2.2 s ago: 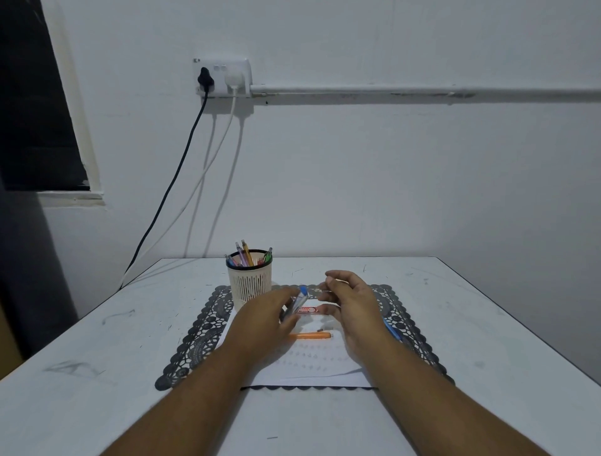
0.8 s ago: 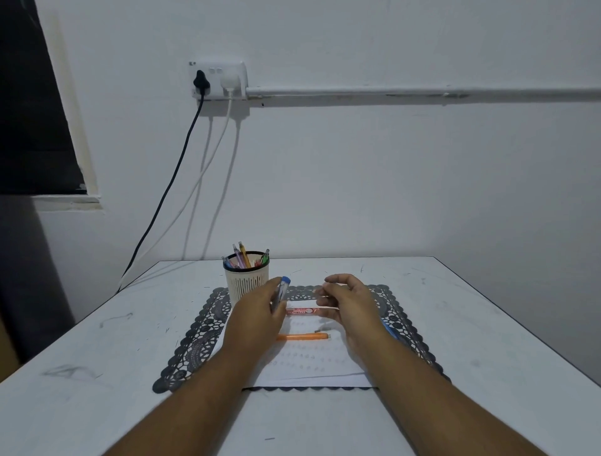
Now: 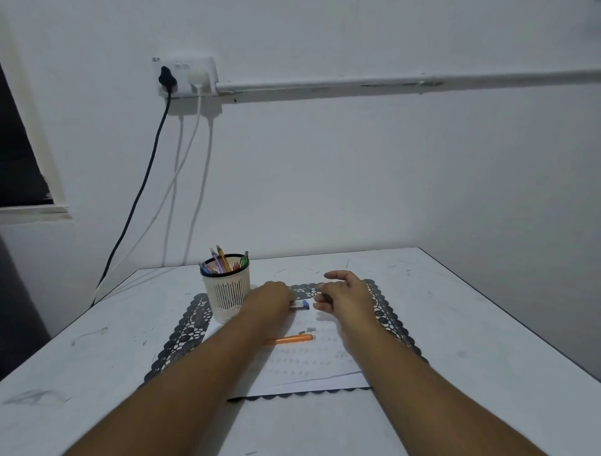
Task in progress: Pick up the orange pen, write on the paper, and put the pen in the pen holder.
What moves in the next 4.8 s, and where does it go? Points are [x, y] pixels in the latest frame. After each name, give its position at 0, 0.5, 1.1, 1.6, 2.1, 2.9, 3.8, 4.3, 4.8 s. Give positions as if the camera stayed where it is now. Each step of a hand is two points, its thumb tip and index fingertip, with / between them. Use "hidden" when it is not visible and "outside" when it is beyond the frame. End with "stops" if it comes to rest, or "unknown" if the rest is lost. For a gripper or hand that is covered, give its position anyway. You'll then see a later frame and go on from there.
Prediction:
orange mechanical pen: [285, 340] [285, 340] [292, 341] [282, 307] [283, 306] [283, 304] [281, 300] [269, 286] [263, 304]
clear lead case with blue cap: [297, 305] [298, 300] [280, 307] stops
left hand: [291, 302]/[289, 309] [288, 296]/[295, 289] [285, 334]/[295, 329] [274, 310]/[279, 318] [276, 309]/[283, 311] [278, 307]/[285, 305] [274, 306]/[283, 303] [264, 294]/[269, 294] [252, 311]/[264, 308]
right hand: [322, 291]/[324, 279] [324, 289]/[327, 280] [324, 291]/[325, 284] [311, 290]/[314, 281] [301, 292]/[309, 287] [305, 289]/[308, 285] [299, 292]/[296, 293] [309, 303]/[306, 306] [298, 320]/[298, 321]

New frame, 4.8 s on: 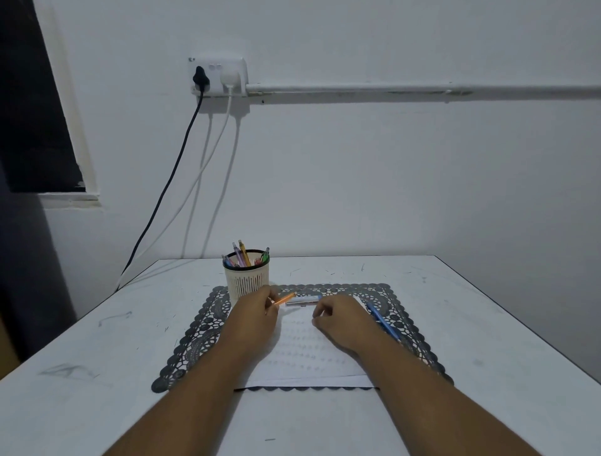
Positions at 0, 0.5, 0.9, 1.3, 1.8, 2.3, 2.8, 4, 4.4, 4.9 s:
orange mechanical pen: [283, 300] [284, 302] [284, 300] [285, 301] [285, 300] [285, 300] [286, 302] [297, 304] stops
left hand: [271, 306]/[284, 303] [277, 308]/[285, 310] [276, 308]/[285, 307] [277, 307]/[285, 308] [276, 309]/[286, 308] [277, 309]/[286, 308] [277, 309]/[287, 309] [290, 308]/[297, 309] stops
right hand: [315, 318]/[315, 319] [311, 294]/[306, 298] [305, 295]/[302, 296] [307, 296]/[303, 297] [309, 299]/[305, 301] [305, 294]/[303, 297] [303, 299]/[307, 302] [312, 295]/[311, 297] stops

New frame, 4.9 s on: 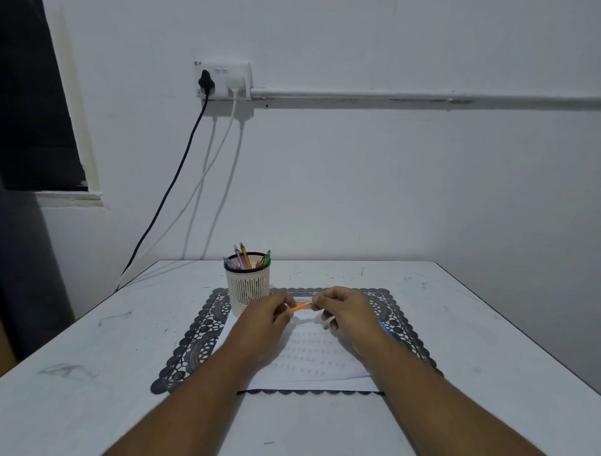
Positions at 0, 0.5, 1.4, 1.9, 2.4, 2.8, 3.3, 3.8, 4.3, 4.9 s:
orange mechanical pen: [299, 307] [298, 306] [294, 313] [297, 311] [297, 310] [298, 309] [301, 308] [312, 295] [324, 297] [329, 303]
small grey pen cap: hidden hidden hidden [313, 305] [313, 305] [314, 304] [325, 294] [335, 282] [346, 270] hidden
left hand: [291, 310]/[298, 310] [291, 311]/[297, 312] [285, 315]/[292, 315] [290, 315]/[296, 315] [290, 313]/[297, 314] [292, 312]/[298, 313] [293, 313]/[300, 315] [298, 315]/[303, 321] [305, 325]/[300, 332] [304, 325]/[306, 330]
right hand: [315, 299]/[314, 303] [311, 301]/[308, 302] [328, 325]/[327, 327] [323, 305]/[314, 305] [320, 303]/[312, 304] [319, 305]/[314, 300] [314, 302]/[311, 303] [327, 276]/[322, 279] [346, 267]/[331, 280] [349, 274]/[349, 287]

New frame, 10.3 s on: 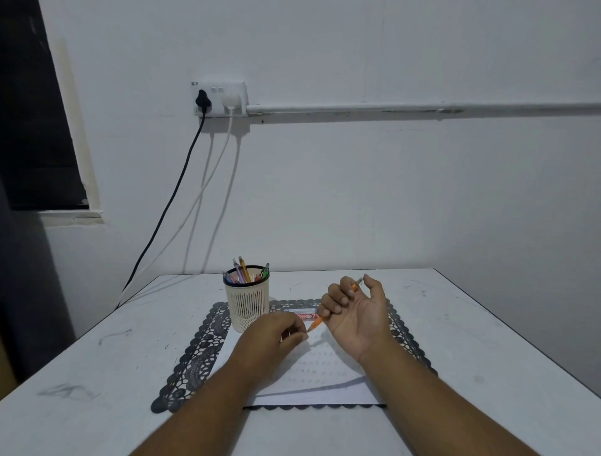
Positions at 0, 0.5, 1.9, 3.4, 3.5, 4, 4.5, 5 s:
orange mechanical pen: [333, 307] [332, 305] [406, 323] [389, 324] [389, 324] [397, 322] stops
small grey pen cap: [360, 280] hidden [430, 307] [408, 301] [408, 302] [417, 299] stops
left hand: [305, 334]/[304, 340] [301, 328]/[302, 332] [346, 373]/[343, 341] [366, 378]/[345, 337] stops
right hand: [358, 277]/[352, 298] [347, 277]/[346, 294] [382, 339]/[377, 340] [370, 347]/[373, 347] [370, 347]/[373, 347] [376, 345]/[379, 345] stops

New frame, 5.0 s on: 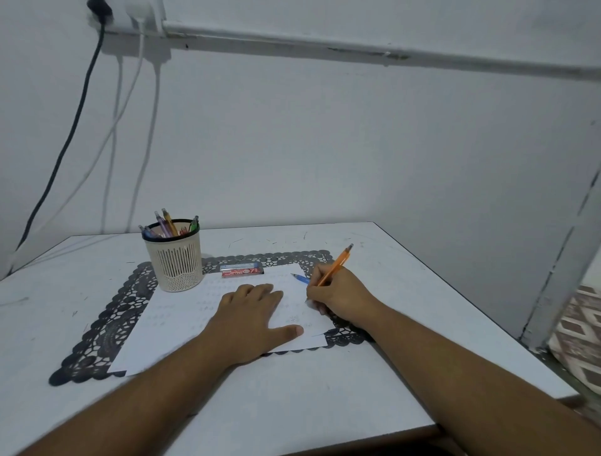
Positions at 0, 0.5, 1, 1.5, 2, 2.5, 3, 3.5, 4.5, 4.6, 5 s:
orange mechanical pen: [332, 270] [355, 254] [358, 254] [340, 264] [336, 271] [330, 269] [329, 270] [337, 267] [334, 267] stops
small grey pen cap: [349, 247] [374, 227] [380, 233] [367, 240] [356, 252] [346, 246] [346, 248] [354, 243] [349, 245] stops
right hand: [313, 293]/[316, 294] [369, 228]/[352, 248] [377, 230]/[365, 265] [346, 237]/[324, 265] [315, 295]/[314, 292] [313, 293]/[311, 293] [311, 293]/[311, 293] [318, 289]/[320, 290] [316, 291]/[318, 292] [315, 291]/[317, 292] [316, 296]/[320, 297]

